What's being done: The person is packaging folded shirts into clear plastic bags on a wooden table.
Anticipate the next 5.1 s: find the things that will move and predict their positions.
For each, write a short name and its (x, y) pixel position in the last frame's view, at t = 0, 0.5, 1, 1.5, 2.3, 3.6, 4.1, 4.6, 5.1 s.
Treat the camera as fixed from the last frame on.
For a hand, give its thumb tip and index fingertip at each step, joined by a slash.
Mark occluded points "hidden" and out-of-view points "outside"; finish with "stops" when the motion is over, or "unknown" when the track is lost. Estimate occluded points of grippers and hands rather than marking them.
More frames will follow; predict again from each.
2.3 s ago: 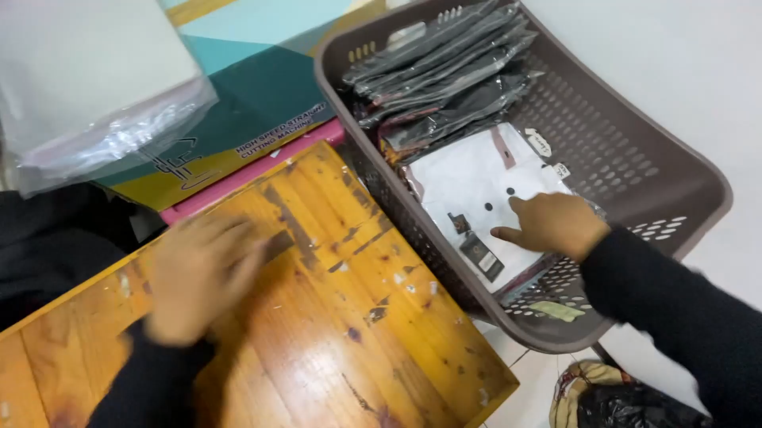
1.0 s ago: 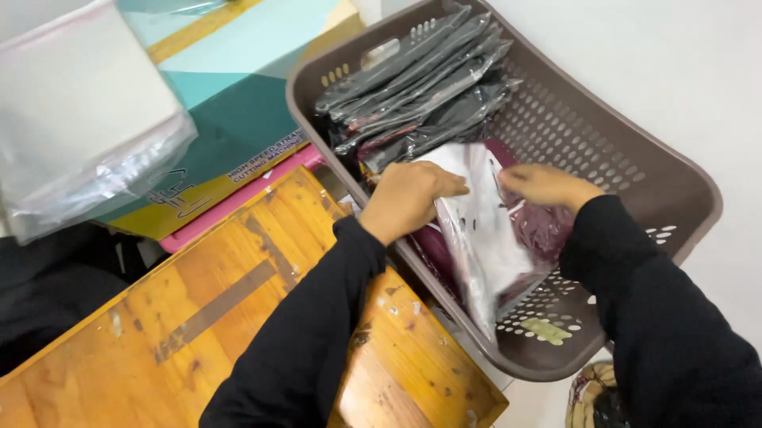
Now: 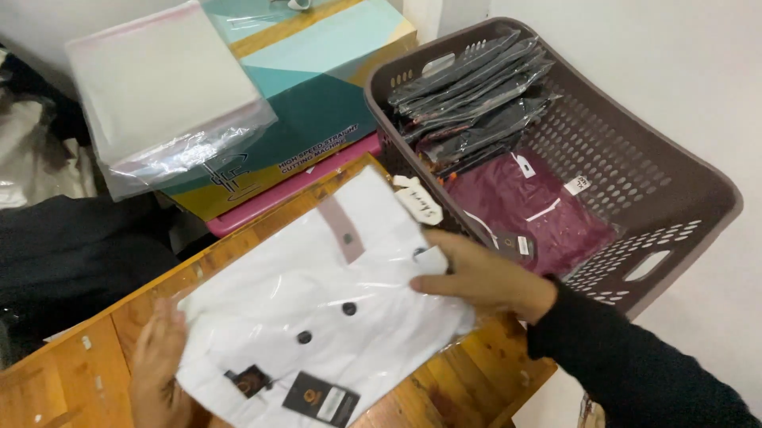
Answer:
folded white shirt with black buttons and hang tag: (324, 309) (237, 348) (258, 367) (289, 350) (288, 345) (284, 353) (302, 358) (305, 366) (290, 368)
clear plastic bag with handwritten white label: (326, 309) (235, 349) (251, 368) (277, 355) (274, 351) (273, 355) (286, 361) (291, 368) (249, 382)
left hand: (194, 354)/(179, 311) outside/(109, 410) (123, 423)/(142, 393) (167, 377)/(177, 358) (174, 386)/(169, 351) (186, 390)/(174, 349) (192, 401)/(184, 351) (165, 381)/(182, 352) (125, 381)/(153, 354)
right hand: (413, 285)/(393, 255) (293, 286)/(290, 263) (317, 295)/(311, 291) (326, 255)/(328, 263) (341, 223)/(324, 232) (369, 213)/(343, 225) (338, 246)/(342, 225) (353, 263)/(360, 259) (313, 305)/(337, 265)

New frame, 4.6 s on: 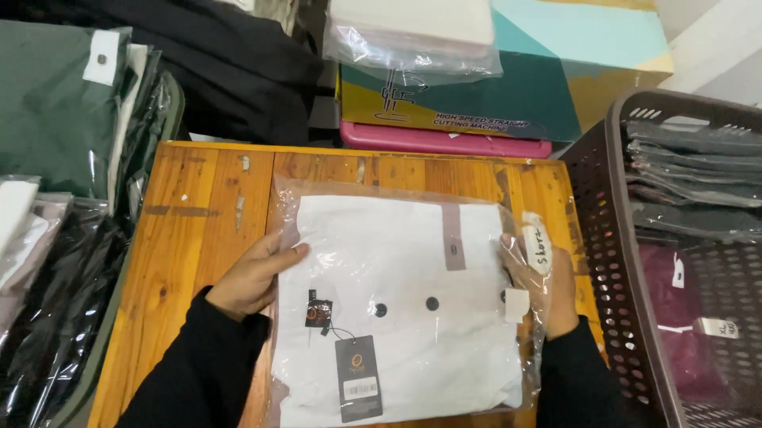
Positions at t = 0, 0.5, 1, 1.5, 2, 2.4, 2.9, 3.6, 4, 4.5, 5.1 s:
folded white shirt with black buttons and hang tag: (399, 309) (392, 302) (494, 230) (498, 234) stops
clear plastic bag with handwritten white label: (407, 307) (392, 298) (249, 259) (237, 251) (329, 209) (324, 199) (362, 280) (366, 262) (366, 302) (370, 304) (370, 281)
left hand: (310, 245)/(328, 228) (292, 224)/(314, 215) (111, 212)/(138, 179) (90, 205)/(132, 164) (214, 222)/(190, 169) (230, 248)/(258, 212) (168, 279)/(239, 288) (255, 248)/(282, 226) (261, 243)/(271, 236) (271, 317)/(303, 278) (310, 325)/(295, 289)
right hand: (505, 254)/(514, 256) (465, 270)/(494, 248) (573, 231)/(591, 215) (370, 337)/(393, 272) (388, 255)/(363, 240) (408, 258)/(382, 238) (458, 240)/(444, 226) (455, 263)/(450, 223) (476, 271)/(454, 278) (475, 269)/(441, 270) (394, 384)/(371, 320)

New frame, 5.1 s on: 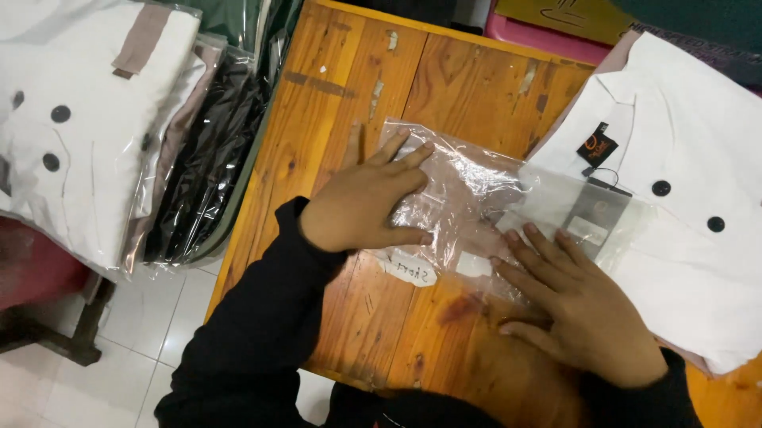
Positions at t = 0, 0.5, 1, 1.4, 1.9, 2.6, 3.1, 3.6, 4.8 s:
clear plastic bag with handwritten white label: (506, 216) (475, 213) (473, 210) (483, 204) (471, 211) (473, 238) (433, 251) (218, 324) hidden
left hand: (428, 244)/(416, 201) (388, 246)/(401, 235) (373, 255)/(382, 243) (361, 229)/(350, 190) (362, 239)/(393, 227) (356, 254)/(360, 231) (347, 247)/(330, 254) (105, 392)/(82, 370) (115, 222)/(112, 204)
right hand: (497, 329)/(496, 260) (550, 331)/(529, 299) (551, 301)/(545, 290) (540, 284)/(536, 264) (525, 291)/(525, 279) (507, 287)/(539, 263) (519, 267)/(530, 248) (293, 344)/(272, 332) (124, 344)/(138, 320)

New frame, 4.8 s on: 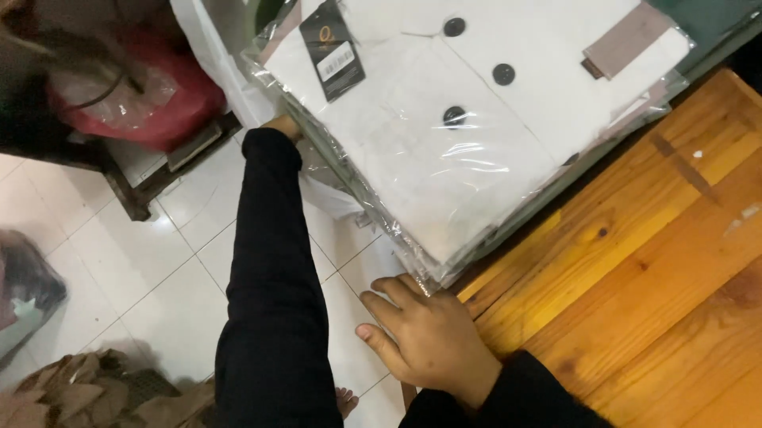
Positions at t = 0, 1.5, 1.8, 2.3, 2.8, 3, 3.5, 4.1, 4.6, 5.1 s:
left hand: (323, 153)/(322, 131) outside outside outside outside outside outside outside outside outside
right hand: (359, 327)/(364, 299) outside outside outside outside outside outside outside outside outside

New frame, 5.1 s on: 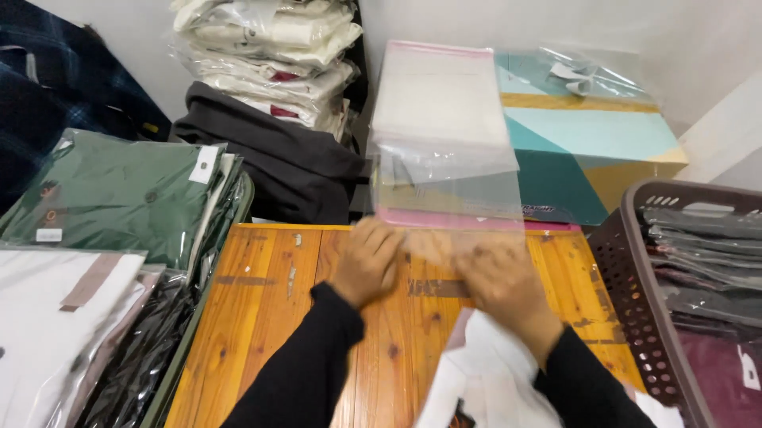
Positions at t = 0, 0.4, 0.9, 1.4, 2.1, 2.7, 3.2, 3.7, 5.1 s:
folded white shirt with black buttons and hang tag: (506, 395) (506, 395) (506, 395) (506, 395) (506, 395) (506, 395) (506, 395) (506, 395) outside
clear plastic bag with adhesive strip: (450, 196) (363, 320) (331, 316) (339, 323) (319, 294) (332, 345) (333, 350) (332, 327) (317, 297)
left hand: (396, 249)/(405, 235) (279, 346)/(285, 337) (325, 380)/(331, 315) (291, 324)/(272, 283) (254, 298)/(214, 272) (218, 310)/(205, 316) (206, 315)/(235, 289) (375, 416)/(369, 354) (363, 380)/(382, 349)
right hand: (464, 275)/(454, 259) (503, 336)/(499, 297) (477, 336)/(480, 295) (434, 312)/(447, 299) (421, 231)/(412, 195) (477, 331)/(481, 347) (443, 388)/(424, 372) (429, 388)/(427, 330) (490, 364)/(505, 354)

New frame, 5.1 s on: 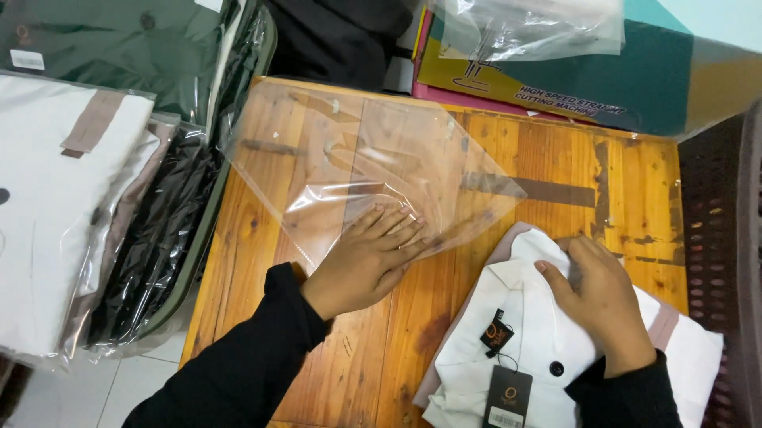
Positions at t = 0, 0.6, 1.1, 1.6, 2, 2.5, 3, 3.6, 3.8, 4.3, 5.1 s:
folded white shirt with black buttons and hang tag: (569, 363) (571, 363) (518, 369) (495, 352) (506, 336) (515, 310) (508, 311) (500, 299) (499, 295) (507, 285) (481, 321)
clear plastic bag with adhesive strip: (363, 172) (362, 173) (365, 179) (362, 174) (362, 174) (357, 182) (370, 191) (374, 192) (375, 186) (375, 184) (436, 163)
left hand: (408, 265)/(432, 237) (408, 259)/(432, 234) (414, 269)/(436, 235) (419, 277)/(441, 245) (421, 279)/(442, 245) (422, 288)/(443, 246) (384, 316)/(400, 282) (376, 317)/(373, 320) (380, 318)/(377, 323) (376, 307)/(378, 313) (341, 233)/(345, 230)
right hand: (540, 265)/(555, 257) (546, 258)/(551, 262) (454, 249)/(467, 228) (468, 232)/(511, 200) (490, 211)/(546, 183) (514, 194)/(560, 170) (418, 369)/(428, 325) (418, 337)/(410, 313) (416, 323)/(403, 308) (490, 355)/(489, 295) (527, 255)/(531, 240)

